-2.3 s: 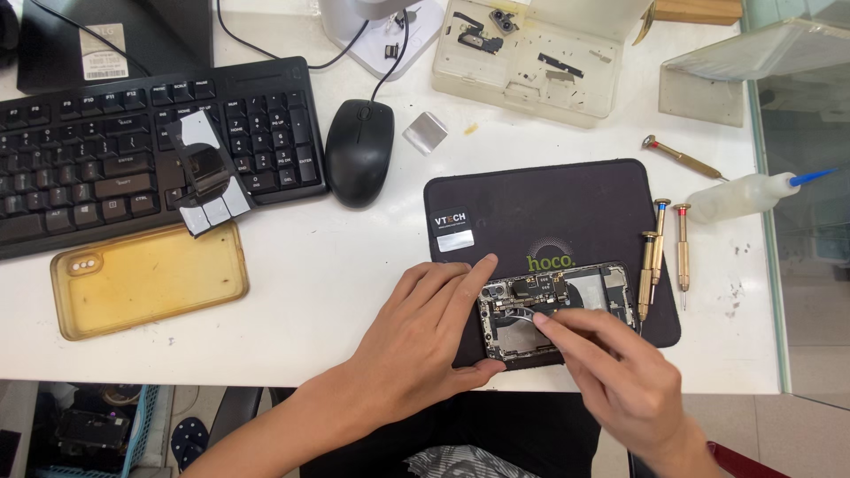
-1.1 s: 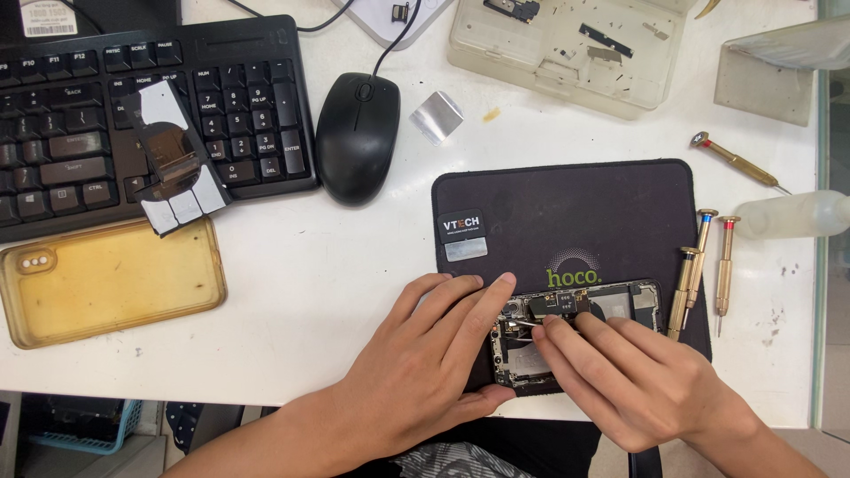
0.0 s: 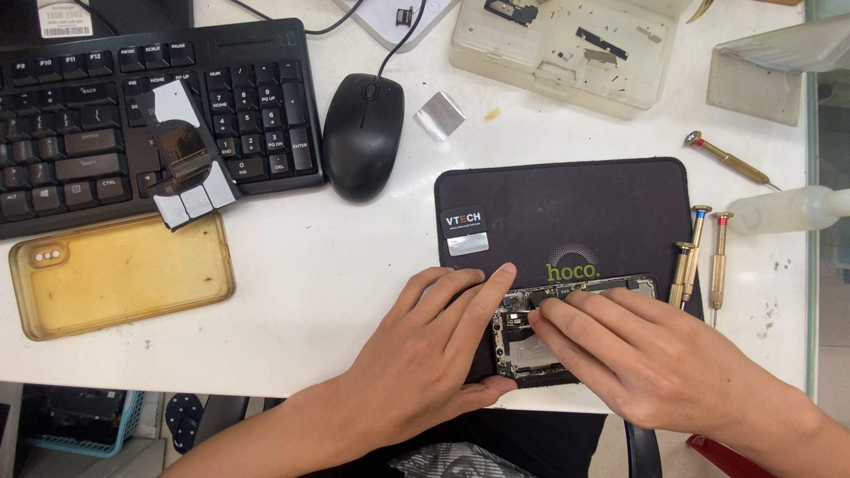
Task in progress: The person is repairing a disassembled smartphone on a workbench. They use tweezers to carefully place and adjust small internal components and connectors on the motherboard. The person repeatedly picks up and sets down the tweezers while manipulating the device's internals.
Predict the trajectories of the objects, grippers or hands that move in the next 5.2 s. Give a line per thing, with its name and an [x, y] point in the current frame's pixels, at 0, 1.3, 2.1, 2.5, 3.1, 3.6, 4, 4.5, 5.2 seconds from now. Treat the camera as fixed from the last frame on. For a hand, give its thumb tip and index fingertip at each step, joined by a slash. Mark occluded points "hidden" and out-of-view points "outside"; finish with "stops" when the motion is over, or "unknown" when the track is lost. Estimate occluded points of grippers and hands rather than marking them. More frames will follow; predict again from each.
curved metal tweezers: [529, 316] [534, 322] [529, 322] hidden hidden hidden [554, 351] [542, 346] [539, 347]
right hand: [585, 357]/[544, 316] [580, 356]/[550, 320] [575, 358]/[541, 320] [579, 346]/[541, 310] [579, 338]/[533, 303] [590, 332]/[541, 293] [572, 366]/[549, 339] [561, 366]/[542, 337] [553, 362]/[536, 339]

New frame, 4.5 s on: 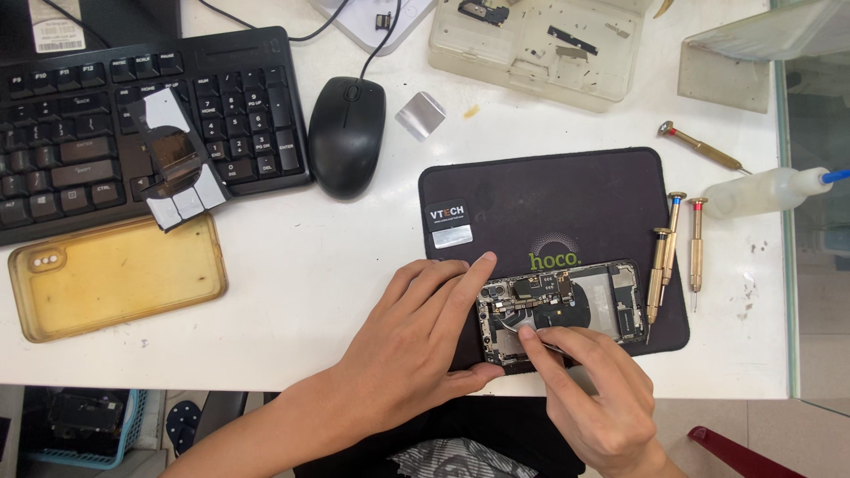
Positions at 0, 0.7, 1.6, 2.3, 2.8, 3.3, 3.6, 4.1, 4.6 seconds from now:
opened smartphone chassis: [559, 315] [559, 315] [560, 320] [562, 319] [559, 330] [554, 325] [564, 327] [573, 342] [574, 338]
curved metal tweezers: [529, 336] [527, 337] [521, 335] [524, 335] [620, 319] [568, 327] [617, 319] [631, 290] [622, 292]
left hand: [498, 379]/[485, 258] [496, 379]/[485, 258] [492, 381]/[483, 261] [492, 383]/[481, 260] [478, 380]/[498, 274] [524, 334]/[534, 292] [508, 395]/[536, 270] [497, 378]/[561, 307] [502, 359]/[548, 319]
right hand: [549, 355]/[528, 326] [541, 351]/[522, 329] [535, 351]/[519, 327] [529, 346]/[520, 328] [599, 328]/[611, 291] [567, 334]/[562, 306] [605, 318]/[605, 280] [641, 298]/[652, 279] [638, 299]/[623, 282]

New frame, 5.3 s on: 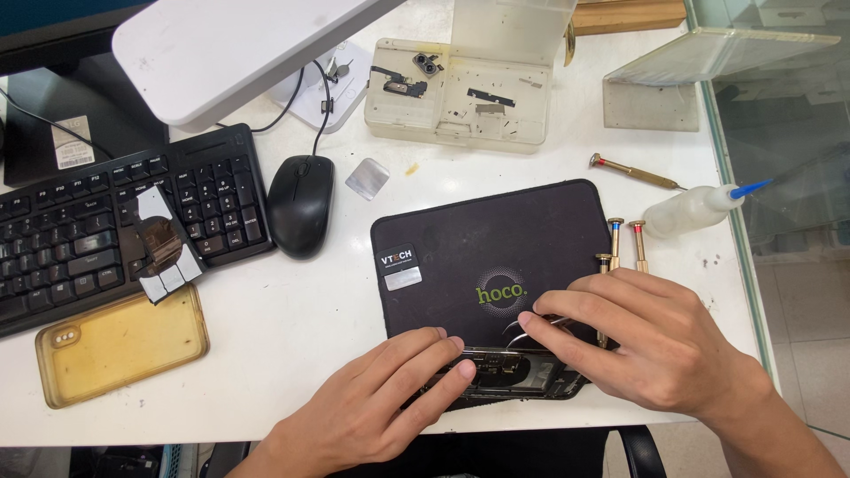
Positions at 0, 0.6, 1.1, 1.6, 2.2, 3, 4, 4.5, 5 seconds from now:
opened smartphone chassis: [502, 372] [500, 373] [502, 377] [503, 380] [482, 384] [477, 376] [469, 372] [473, 370] [482, 364]
curved metal tweezers: [535, 327] [531, 327] [528, 331] [550, 299] [514, 348] [492, 292] [441, 89] [476, 230] [512, 377]
small SIM card tray: hidden hidden hidden hidden hidden [474, 321] [410, 118] [415, 125] [415, 125]
left hand: [432, 399]/[465, 358] [436, 394]/[463, 354] [441, 400]/[453, 344] [442, 410]/[448, 336] [434, 426]/[436, 329] [435, 425]/[420, 312] [435, 422]/[421, 310] [441, 392]/[435, 321] [453, 374]/[456, 343]
right hand: [558, 336]/[529, 319] [562, 347]/[528, 318] [553, 351]/[525, 320] [567, 308]/[546, 286] [500, 356]/[488, 336] [463, 321]/[471, 317] [417, 111]/[429, 105] [456, 212]/[455, 202] [495, 373]/[484, 353]

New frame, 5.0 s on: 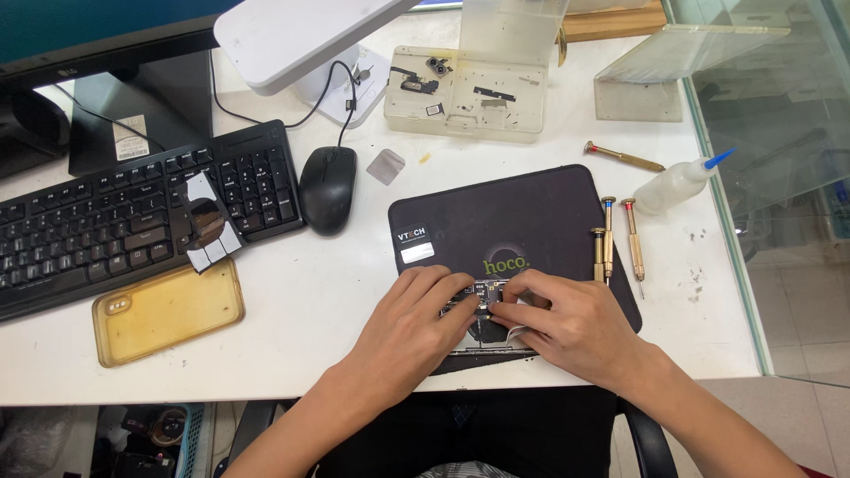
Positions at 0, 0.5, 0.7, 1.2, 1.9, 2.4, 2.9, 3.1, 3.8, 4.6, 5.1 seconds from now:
curved metal tweezers: [523, 332] [519, 334] [519, 336] [528, 331] [531, 327] [513, 313] [517, 280] [513, 268] [527, 283] stops
left hand: [470, 326]/[473, 298] [459, 320]/[472, 295] [454, 319]/[470, 295] [459, 318]/[470, 293] [464, 338]/[463, 317] [461, 341]/[461, 310] [473, 373]/[464, 293] [466, 370]/[463, 289] stops
right hand: [507, 331]/[497, 311] [501, 322]/[501, 303] [512, 324]/[504, 295] [509, 325]/[505, 305] [505, 333]/[526, 323] [509, 321]/[497, 284] [512, 311]/[500, 276] [524, 283]/[510, 259] [532, 305]/[513, 280] stops

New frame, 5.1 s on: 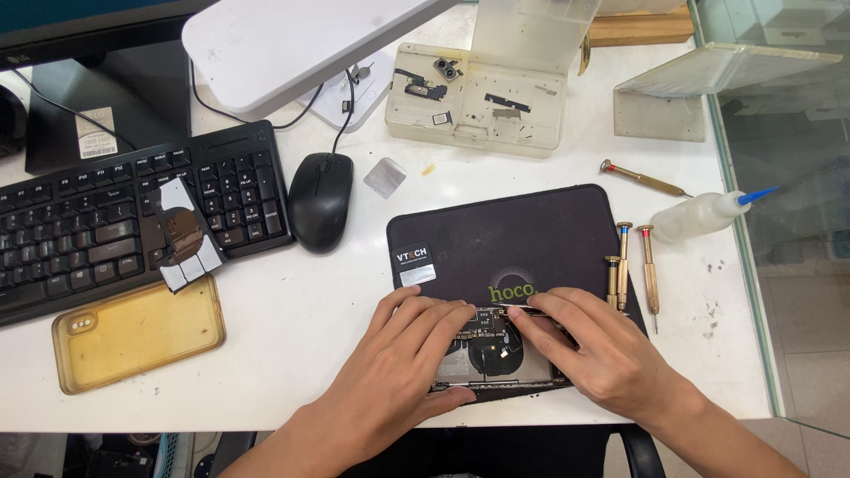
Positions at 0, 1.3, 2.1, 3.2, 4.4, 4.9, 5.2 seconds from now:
right hand: [533, 335]/[516, 307] [538, 333]/[513, 306] [531, 341]/[522, 313] [539, 342]/[523, 312] [540, 342]/[524, 310] [537, 341]/[523, 311] [546, 337]/[534, 306]

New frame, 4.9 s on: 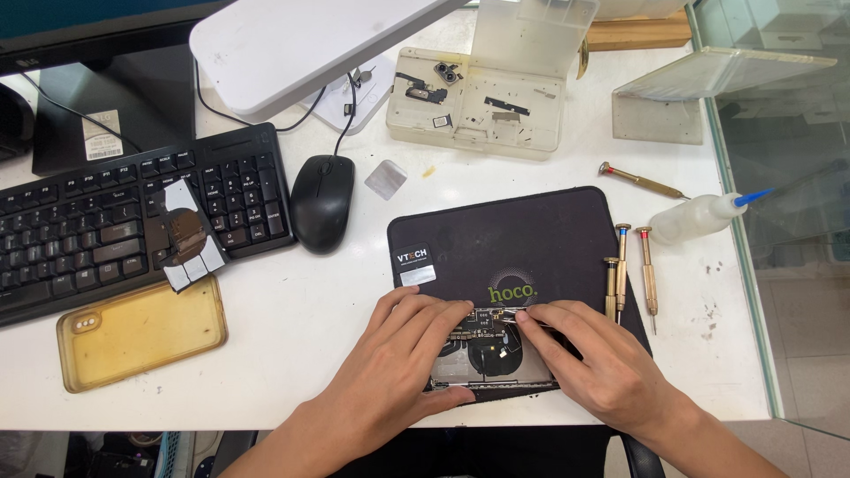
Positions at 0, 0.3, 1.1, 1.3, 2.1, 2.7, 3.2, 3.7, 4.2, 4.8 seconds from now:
curved metal tweezers: [538, 321] [541, 315] [516, 366] [517, 365] [531, 312] [532, 315] [513, 318] [510, 317] [511, 318] [517, 314]
left hand: [469, 403]/[467, 309] [469, 404]/[466, 310] [465, 403]/[470, 340] [465, 406]/[467, 342] [465, 409]/[474, 322] stops
right hand: [537, 341]/[523, 311] [546, 337]/[534, 306] [521, 342]/[506, 321] [509, 343]/[512, 318] [535, 329]/[523, 299] [532, 331]/[523, 306] [539, 337]/[522, 310] [540, 341]/[525, 312] [539, 342]/[522, 313] [537, 336]/[524, 305]

